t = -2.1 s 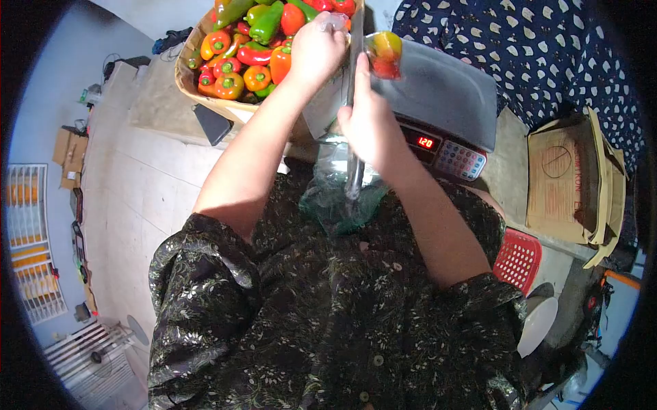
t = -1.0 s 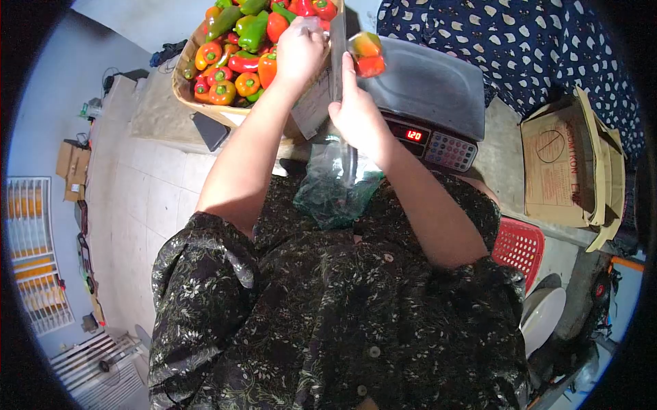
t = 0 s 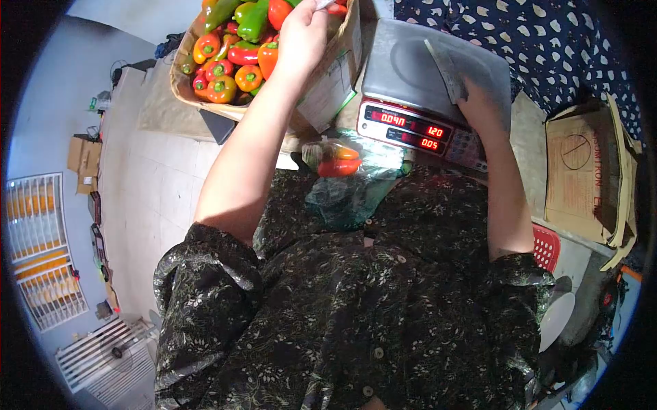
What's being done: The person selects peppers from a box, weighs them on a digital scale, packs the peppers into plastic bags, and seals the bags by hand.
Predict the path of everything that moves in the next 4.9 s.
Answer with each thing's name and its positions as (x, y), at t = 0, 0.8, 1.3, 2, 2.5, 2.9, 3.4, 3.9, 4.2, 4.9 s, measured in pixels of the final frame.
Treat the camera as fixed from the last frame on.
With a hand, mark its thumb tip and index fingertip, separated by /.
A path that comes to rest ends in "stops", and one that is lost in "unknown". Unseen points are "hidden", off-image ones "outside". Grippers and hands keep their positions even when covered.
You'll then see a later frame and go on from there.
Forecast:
kitchen knife: (455, 87) (456, 97) (456, 97) (456, 97) (456, 97) (456, 97) (456, 97) (456, 97) (462, 92) (524, 158)
small clear bag of peppers: (333, 160) (325, 158) (356, 179) (509, 259) (503, 247) (556, 286) hidden hidden hidden hidden
twisted clear plastic scrap: (323, 4) outside outside outside outside (469, 265) (510, 242) hidden hidden hidden
left hand: (324, 9)/(333, 3) (326, 9)/(335, 6) (315, 12)/(324, 6) (300, 11)/(302, 4) (322, 7)/outside (465, 248)/(472, 250) (450, 256)/(466, 247) (390, 206)/(394, 193) (391, 208)/(398, 195) (367, 158)/(370, 146)
right hand: (458, 97)/(464, 73) (331, 178)/(328, 140) (349, 183)/(345, 165) (511, 265)/(509, 257) (501, 246)/(503, 243) (517, 276)/(530, 260) (525, 243)/(525, 230) (585, 133)/(598, 117) (474, 128)/(479, 102) (517, 185)/(533, 172)

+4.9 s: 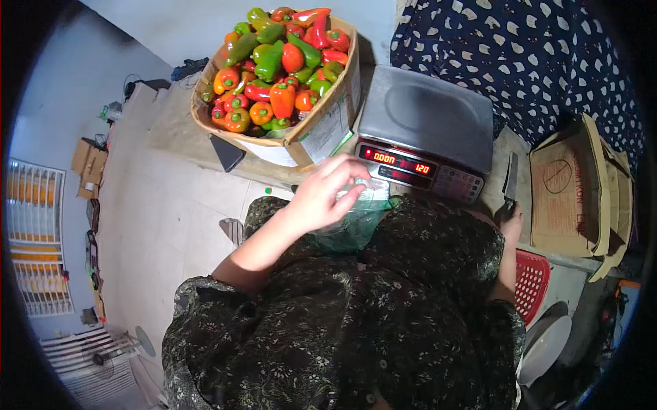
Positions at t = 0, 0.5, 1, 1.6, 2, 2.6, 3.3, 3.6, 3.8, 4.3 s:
tapered orange-red pepper: (282, 100) (282, 100) (333, 68) (427, 122) (414, 108) stops
plump green pepper: (269, 60) (269, 60) (269, 60) (269, 60) (267, 50) (254, 65) outside (456, 97) (452, 111) hidden
left hand: (359, 187)/(361, 177) (277, 114)/(277, 109) (362, 81)/(334, 48) (425, 137)/(432, 107) (291, 56)/(294, 35) (320, 186)/(325, 182) (321, 176)/(325, 168) (324, 174)/(325, 171) stops
right hand: (503, 215)/(518, 201) (435, 168)/(436, 155) (376, 210)/(376, 199) (369, 220)/(368, 208) (370, 220)/(368, 208) (350, 100)/(342, 85) (287, 9)/outside (448, 97)/(464, 98) (444, 114)/(466, 105) (284, 57)/(281, 42)

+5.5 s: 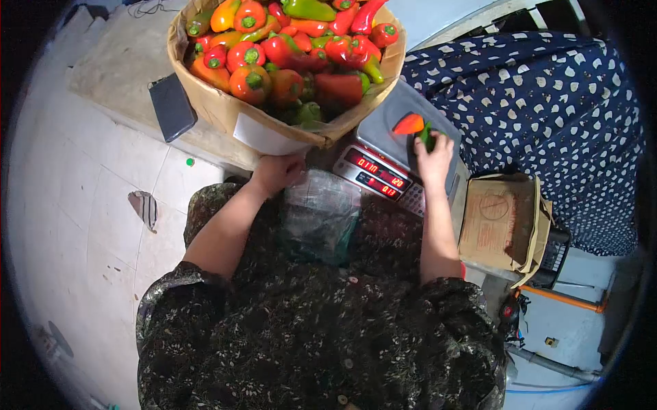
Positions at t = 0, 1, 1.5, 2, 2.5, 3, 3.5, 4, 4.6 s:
clear plastic bag: hidden hidden hidden hidden (351, 198) (355, 207) (335, 205) (378, 207) (376, 199)
left hand: (300, 168)/(300, 164) (300, 166)/(300, 163) (301, 165)/(303, 161) (347, 212)/(355, 210) (344, 224)/(344, 213) (353, 234)/(356, 225) (323, 230)/(320, 226) (391, 222)/(394, 215) (422, 218)/(419, 214)
right hand: (422, 140)/(437, 135) (462, 136)/(464, 133) (371, 192)/(375, 182) (343, 221)/(343, 212) (360, 218)/(368, 215) (360, 216)/(366, 214) (352, 220)/(361, 219) (362, 200)/(365, 195) (358, 222)/(357, 214)

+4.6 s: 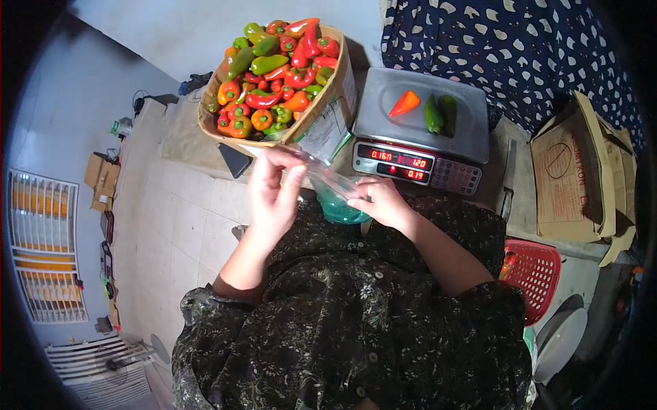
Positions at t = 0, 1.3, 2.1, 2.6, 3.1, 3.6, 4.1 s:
long dark green pepper: (449, 114) (288, 17) (297, 63) stops
clear plastic bag: (318, 172) (363, 218) (375, 219) (376, 220) (382, 223) (373, 223) (374, 224)
large orange pepper: hidden (195, 110) (195, 110) (195, 110) (201, 112) (216, 97) (226, 100)
broad red pepper: hidden (242, 115) (222, 122) (228, 106) (204, 121) (178, 138) (178, 138)
left hand: (302, 167)/(296, 164) (362, 226)/(368, 227) (369, 222)/(375, 219) (369, 221)/(376, 218) (374, 220)/(380, 217) (367, 218)/(373, 216) (368, 219)/(375, 216)
right hand: (350, 204)/(352, 197) (283, 6)/(290, 6) (214, 134)/(207, 118) (239, 102)/(232, 91) (216, 105)/(202, 98) (218, 93)/(227, 81) (214, 87)/(200, 89)

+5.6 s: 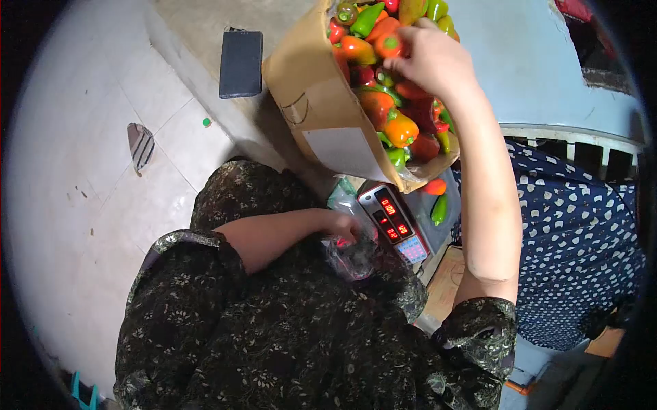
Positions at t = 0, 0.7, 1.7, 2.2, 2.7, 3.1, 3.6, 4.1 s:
clear plastic bag: (350, 253) (349, 254) (347, 254) (346, 255) (348, 254) (346, 254) (345, 251) (334, 246)
small yellow-green pepper: hidden (508, 94) (497, 133) (496, 128) (494, 124) (503, 149) (513, 185) (449, 219)
small red pepper: hidden hidden hidden hidden hidden (463, 64) (510, 161) (447, 208)
large orange pepper: (388, 43) (518, 52) (429, 67) stops
slender red pepper: (458, 88) (458, 88) (458, 88) (458, 88) (492, 95) (436, 88) hidden hidden
red pepper with green stem: (463, 112) (463, 112) (480, 101) (465, 112) stops
left hand: (352, 247)/(353, 244) (354, 245)/(352, 241) (354, 246)/(352, 241) (354, 244)/(351, 240) (354, 247)/(354, 243) (353, 245)/(354, 241) (359, 241)/(357, 238) (356, 226)/(355, 227)
right hand: (397, 55)/(407, 39) (537, 60)/(505, 53) (494, 103)/(493, 95) (466, 109)/(469, 89) (504, 96)/(495, 91) (451, 73)/(456, 66) (520, 158)/(511, 147) (456, 197)/(453, 204)

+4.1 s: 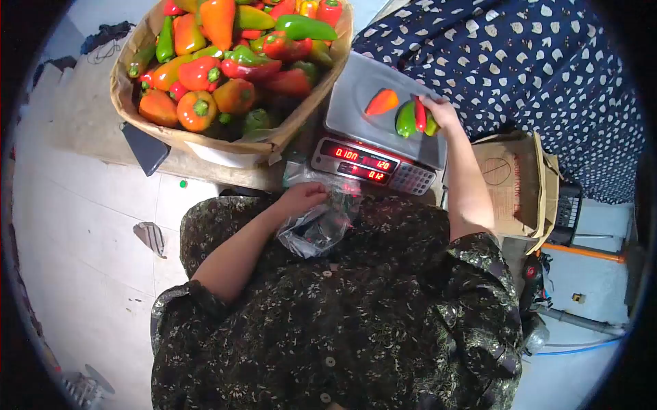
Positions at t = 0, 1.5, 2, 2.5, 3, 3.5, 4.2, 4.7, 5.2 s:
clear plastic bag: (314, 228) (315, 225) (339, 231) (384, 211) (435, 161) (393, 152) (379, 200) stops
left hand: (324, 196)/(326, 197) (326, 197)/(326, 196) (346, 199)/(344, 190) (373, 191)/(364, 193) (414, 170)/(403, 161) (328, 178)/(322, 176) (447, 278)/(447, 271) (438, 276)/(438, 267) (435, 283)/(436, 269)
right hand: (420, 96)/(428, 104) (462, 162)/(473, 159) (367, 195)/(369, 171) (425, 177)/(415, 172) (456, 170)/(451, 164) (460, 162)/(456, 160) (397, 178)/(389, 170) (396, 175)/(390, 170) (402, 179)/(395, 174)

